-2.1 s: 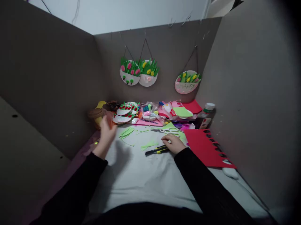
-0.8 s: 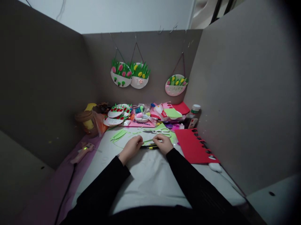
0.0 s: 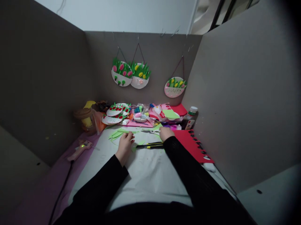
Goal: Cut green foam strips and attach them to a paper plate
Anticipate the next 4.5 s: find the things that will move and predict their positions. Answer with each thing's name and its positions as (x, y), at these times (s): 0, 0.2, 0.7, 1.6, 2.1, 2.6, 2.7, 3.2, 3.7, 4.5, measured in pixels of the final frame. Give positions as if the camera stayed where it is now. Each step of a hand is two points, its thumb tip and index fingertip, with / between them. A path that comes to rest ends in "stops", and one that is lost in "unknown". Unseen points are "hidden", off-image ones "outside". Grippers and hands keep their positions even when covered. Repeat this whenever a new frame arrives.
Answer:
white-handled scissors: (154, 131) (153, 133) (150, 130) (147, 136) (143, 147) stops
light green foam strip: (129, 133) (128, 133) (125, 132) (122, 130) stops
black and yellow utility knife: (150, 147) (150, 147) (150, 147) (155, 139) (159, 141) stops
left hand: (132, 131)/(132, 135) (132, 131)/(132, 135) (131, 132)/(132, 134) (127, 131)/(128, 133) stops
right hand: (161, 133)/(160, 132) (161, 132)/(160, 132) (157, 134)/(159, 131) (146, 145)/(148, 143) (149, 157)/(146, 153) stops

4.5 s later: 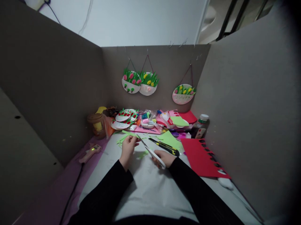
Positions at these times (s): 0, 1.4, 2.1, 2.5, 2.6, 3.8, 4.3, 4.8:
light green foam strip: (131, 134) (133, 133) (134, 134) (135, 134) (135, 134) (136, 134) (136, 137) (138, 138)

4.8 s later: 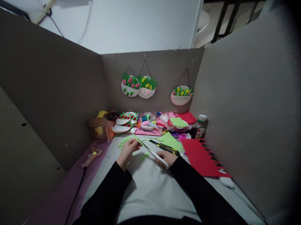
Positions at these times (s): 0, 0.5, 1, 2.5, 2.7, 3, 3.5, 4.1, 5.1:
white-handled scissors: (155, 154) (155, 155) (155, 155) (155, 155) (155, 155) (155, 155) (155, 156) (156, 156) (154, 147)
light green foam strip: (138, 141) (139, 142) (140, 142) (142, 145) (142, 146) (142, 146) (141, 145) stops
right hand: (158, 164)/(157, 161) (158, 165)/(157, 162) (158, 164)/(157, 162) (158, 164)/(157, 161) (159, 164)/(157, 161) (159, 164)/(157, 161) (159, 164)/(157, 161) (159, 165)/(157, 162) (156, 155)/(158, 151)

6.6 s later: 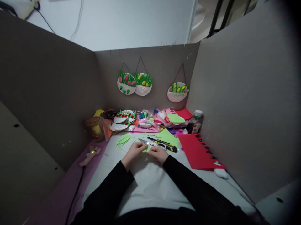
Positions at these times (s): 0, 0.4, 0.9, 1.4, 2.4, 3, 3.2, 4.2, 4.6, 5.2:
white-handled scissors: (155, 144) (155, 144) (155, 144) (152, 145) (162, 140) (165, 139) stops
light green foam strip: (147, 149) (140, 142) (148, 149) (140, 146) (125, 140) stops
light green foam strip: (145, 153) (145, 153) (145, 153) (145, 153) (146, 146) (150, 149) (151, 147) stops
left hand: (148, 145)/(145, 151) (139, 140)/(140, 142) (145, 152)/(147, 153) unknown
right hand: (147, 151)/(147, 155) (149, 153)/(149, 157) (153, 150)/(153, 154) (157, 145)/(157, 148) (167, 142)/(166, 140) (152, 146)/(154, 144) (153, 146)/(154, 146) (153, 145)/(153, 146) (153, 145)/(151, 143) (152, 147)/(150, 145)

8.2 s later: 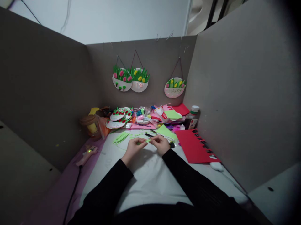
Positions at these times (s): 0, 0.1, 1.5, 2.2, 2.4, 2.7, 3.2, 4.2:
light green foam strip: (148, 141) (148, 141) (150, 140) (150, 140) (151, 140) (152, 139) (153, 134) (152, 140)
right hand: (150, 140)/(152, 140) (150, 140)/(152, 140) (156, 135)/(161, 133) (153, 136)/(155, 140) (155, 134)/(156, 138) (158, 132)/(160, 136) (147, 140)/(150, 143) (155, 134)/(159, 139)

